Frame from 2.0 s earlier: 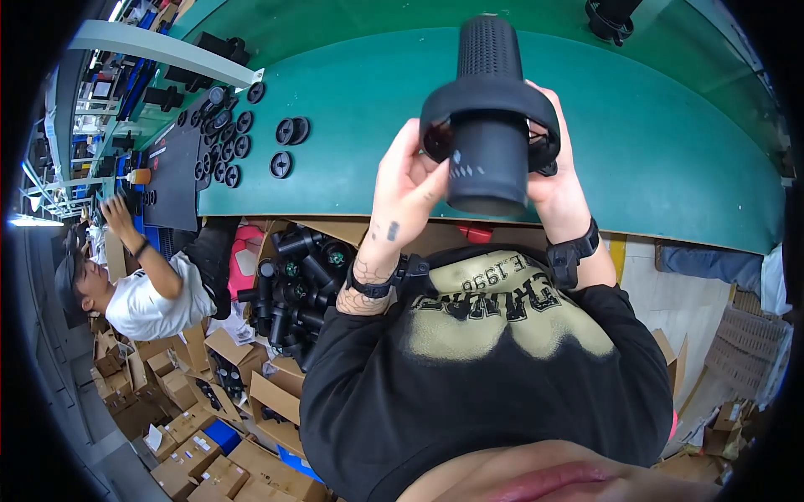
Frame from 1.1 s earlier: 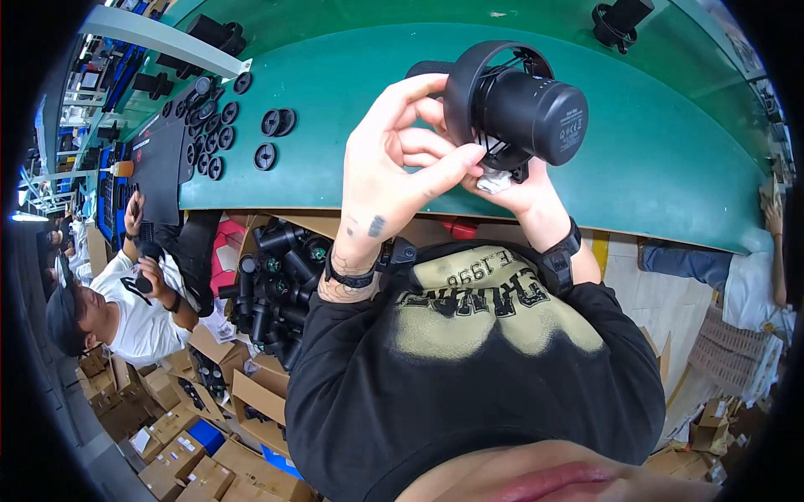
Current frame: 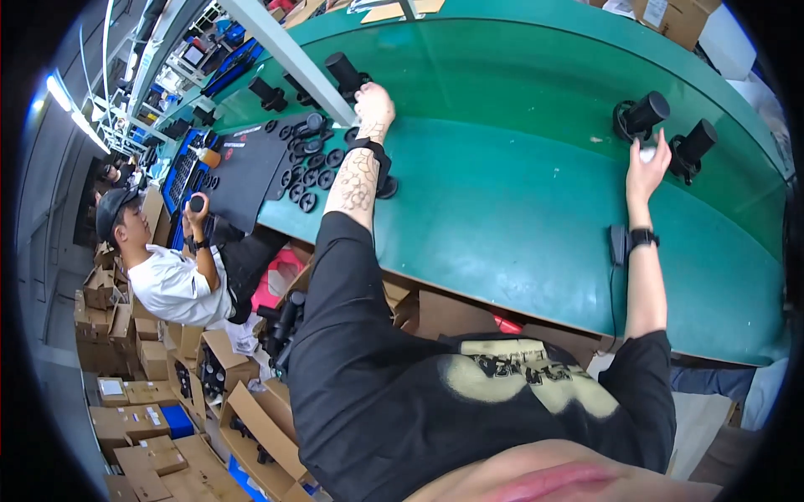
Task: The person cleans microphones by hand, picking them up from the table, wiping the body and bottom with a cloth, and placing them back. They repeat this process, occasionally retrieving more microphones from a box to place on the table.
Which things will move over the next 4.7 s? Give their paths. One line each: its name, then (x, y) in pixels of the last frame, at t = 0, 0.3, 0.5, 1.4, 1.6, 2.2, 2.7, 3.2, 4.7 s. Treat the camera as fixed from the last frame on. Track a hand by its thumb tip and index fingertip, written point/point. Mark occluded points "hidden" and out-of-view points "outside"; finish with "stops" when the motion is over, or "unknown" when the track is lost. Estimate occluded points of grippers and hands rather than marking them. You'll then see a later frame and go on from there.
black microphone with shock mount: (641, 117) (632, 123) (643, 144) (671, 153) stops
black microphone with shock mount: (347, 75) (332, 89) (405, 47) (554, 211) (602, 255) (611, 237) (610, 270) (602, 259) (567, 229)
small white cloth: (647, 153) (643, 161) (639, 168) (621, 199) (561, 248) (572, 305) (566, 312) (558, 319) (576, 284)
left hand: (394, 96)/(377, 94) (372, 97)/(371, 94) (408, 67)/(403, 56) (488, 250)/(494, 228) (517, 280)/(535, 256) (554, 239)/(565, 193) (553, 272)/(577, 210) (558, 278)/(574, 198) (554, 274)/(550, 197)
right hand: (638, 133)/(662, 124) (627, 154)/(640, 142) (624, 157)/(651, 147) (625, 167)/(624, 155) (554, 247)/(540, 221) (611, 235)/(559, 219) (616, 255)/(569, 221) (593, 239)/(548, 226) (603, 236)/(572, 236)

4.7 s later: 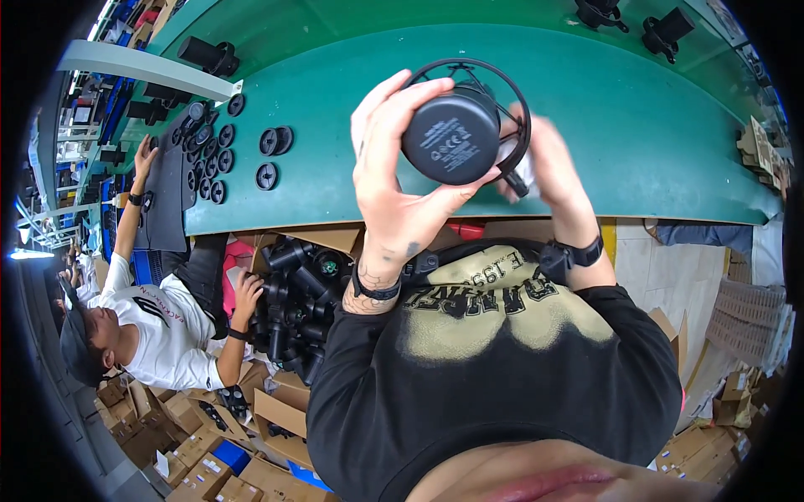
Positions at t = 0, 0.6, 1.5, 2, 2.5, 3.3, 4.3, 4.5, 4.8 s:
black microphone with shock mount: (459, 128) (452, 154) (478, 155) (479, 123) (502, 118) (486, 98) outside stops
small white cloth: (521, 176) (503, 113) (591, 141) (548, 176) hidden hidden (587, 57) (584, 59) (581, 61)
left hand: (486, 176)/(442, 85) (507, 194)/(459, 118) (532, 227)/(443, 122) (520, 210)/(536, 236) (476, 183)/(494, 200) (469, 141)/(432, 86) (252, 40)/(260, 43) (292, 15)/(264, 25) (269, 12)/(239, 7)
right hand: (535, 110)/(496, 120) (500, 158)/(473, 132) (606, 107)/(578, 85) (558, 76)/(475, 78) (548, 83)/(493, 55) (499, 135)/(501, 52) (586, 42)/(590, 39) (588, 63)/(585, 63) (572, 52)/(572, 52)

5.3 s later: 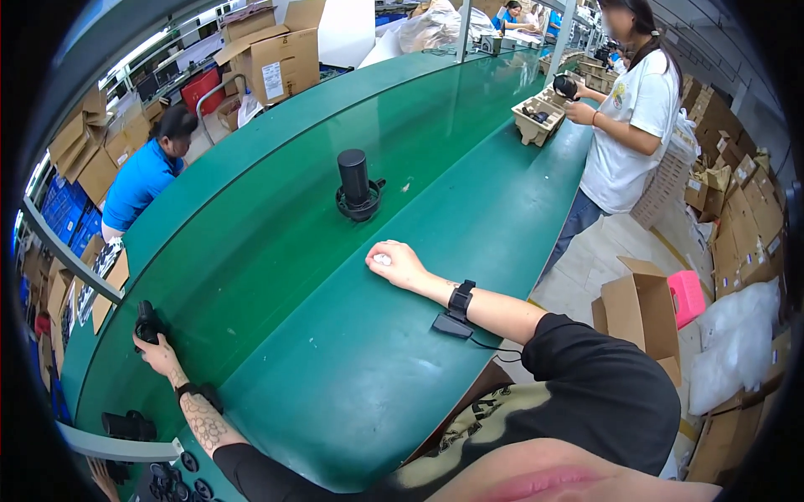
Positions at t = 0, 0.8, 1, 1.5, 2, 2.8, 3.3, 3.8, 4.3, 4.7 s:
black microphone with shock mount: (149, 325) (293, 326) (304, 322) (289, 318) (293, 330) (291, 351) (347, 210) (341, 199) (368, 199) (368, 199)
black microphone with shock mount: (128, 427) (128, 427) (128, 427) (128, 427) (128, 427) (128, 427) (128, 427) (124, 392) (273, 325) (300, 225)
small white cloth: (381, 260) (356, 278) hidden hidden hidden hidden hidden (359, 212) (361, 243) (365, 294)
left hand: (161, 333)/(134, 333) (266, 337)/(329, 299) (305, 352)/(365, 308) (269, 352)/(350, 307) (262, 361)/(359, 315) (300, 332)/(253, 294) (156, 358)/(148, 392) (137, 380)/(119, 392) (230, 312)/(207, 296) (325, 341)/(318, 350)
right hand: (371, 263)/(373, 260) (315, 198)/(268, 255) (305, 228)/(261, 257) (312, 226)/(280, 248) (314, 221)/(273, 261) (317, 343)/(275, 279) (335, 219)/(349, 189) (344, 209)/(363, 184) (298, 364)/(253, 311) (341, 185)/(285, 238)

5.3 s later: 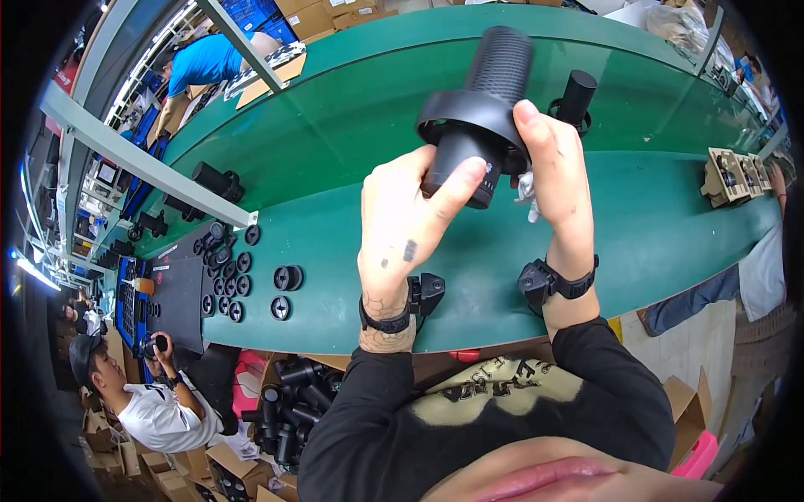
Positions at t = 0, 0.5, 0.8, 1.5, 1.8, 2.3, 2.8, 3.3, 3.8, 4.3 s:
black microphone with shock mount: (480, 119) (471, 100) (465, 97) (460, 103) (474, 164) (508, 164) (316, 366) (322, 367) (286, 419) hidden
black microphone with shock mount: (219, 182) (219, 182) (219, 182) (219, 182) (219, 182) (219, 182) (219, 182) (219, 182) (219, 182) (239, 171)
small white cloth: (526, 191) (520, 182) (513, 172) hidden hidden hidden hidden hidden hidden hidden
left hand: (482, 170)/(444, 180) (507, 189)/(447, 148) (511, 183)/(440, 155) (480, 176)/(435, 181) (480, 255)/(478, 276) (246, 269)/(223, 270) (329, 366)/(342, 354) (330, 377)/(335, 360) (306, 408)/(292, 415) (260, 193)/(252, 183)
right hand: (513, 106)/(509, 147) (547, 95)/(488, 112) (545, 85)/(480, 96) (463, 120)/(473, 116) (492, 158)/(501, 150) (524, 123)/(534, 145) (364, 344)/(366, 323) (363, 375)/(335, 347) (356, 358)/(352, 352) (354, 354)/(353, 351)

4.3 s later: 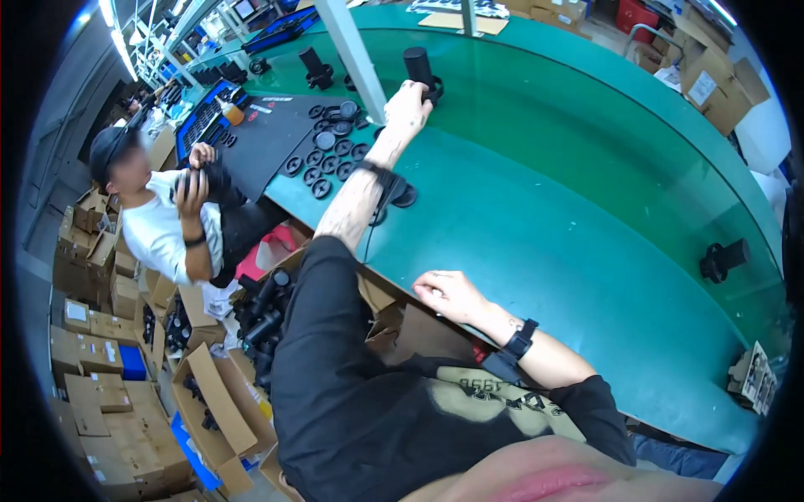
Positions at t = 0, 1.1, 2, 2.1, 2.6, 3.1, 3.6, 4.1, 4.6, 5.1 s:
black microphone with shock mount: (422, 74) (655, 200) (671, 202) (671, 202) (675, 205) (668, 189) (673, 200) (662, 178) (715, 150) (674, 204)
small white cloth: hidden (677, 232) (636, 263) (636, 263) (653, 271) (668, 256) (683, 265) (697, 273) (709, 281) (655, 264)
left hand: (423, 104)/(421, 92) (633, 187)/(645, 138) (617, 188)/(624, 110) (617, 183)/(622, 108) (620, 170)/(632, 115) (619, 164)/(628, 110) (650, 191)/(643, 127) (647, 200)/(639, 244) (704, 226)/(694, 215) (445, 285)/(417, 285)
right hand: (418, 293)/(416, 289) (653, 216)/(656, 182) (692, 215)/(675, 178) (694, 211)/(680, 177) (709, 216)/(699, 187) (682, 225)/(701, 190) (708, 209)/(714, 180) (691, 196)/(705, 174) (668, 182)/(654, 140) (686, 210)/(680, 166)

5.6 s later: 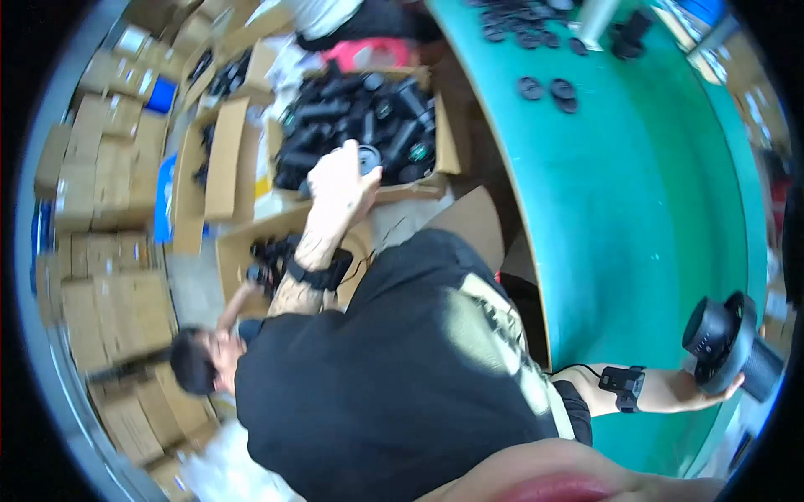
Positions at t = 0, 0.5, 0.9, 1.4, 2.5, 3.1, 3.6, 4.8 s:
black microphone with shock mount: (731, 346) (730, 305) (738, 316) (703, 365) (735, 404) stops
black microphone with shock mount: (631, 35) (631, 35) (631, 35) (649, 45) hidden hidden hidden hidden
round black plastic cap: (366, 159) (506, 54) (520, 54) stops
left hand: (390, 167)/(370, 151) (518, 61)/(504, 32) (556, 128)/(559, 101) (644, 64)/(619, 25) (699, 349)/(757, 304) (725, 315)/(718, 289) (724, 306)/(709, 290) (731, 308)/(720, 289)
right hand: (729, 369)/(745, 343) (745, 335)/(752, 297) (747, 347)/(749, 317) (700, 358)/(709, 390) (749, 356)/(754, 314) (751, 357)/(751, 318) (748, 359)/(752, 314) (747, 356)/(755, 323)

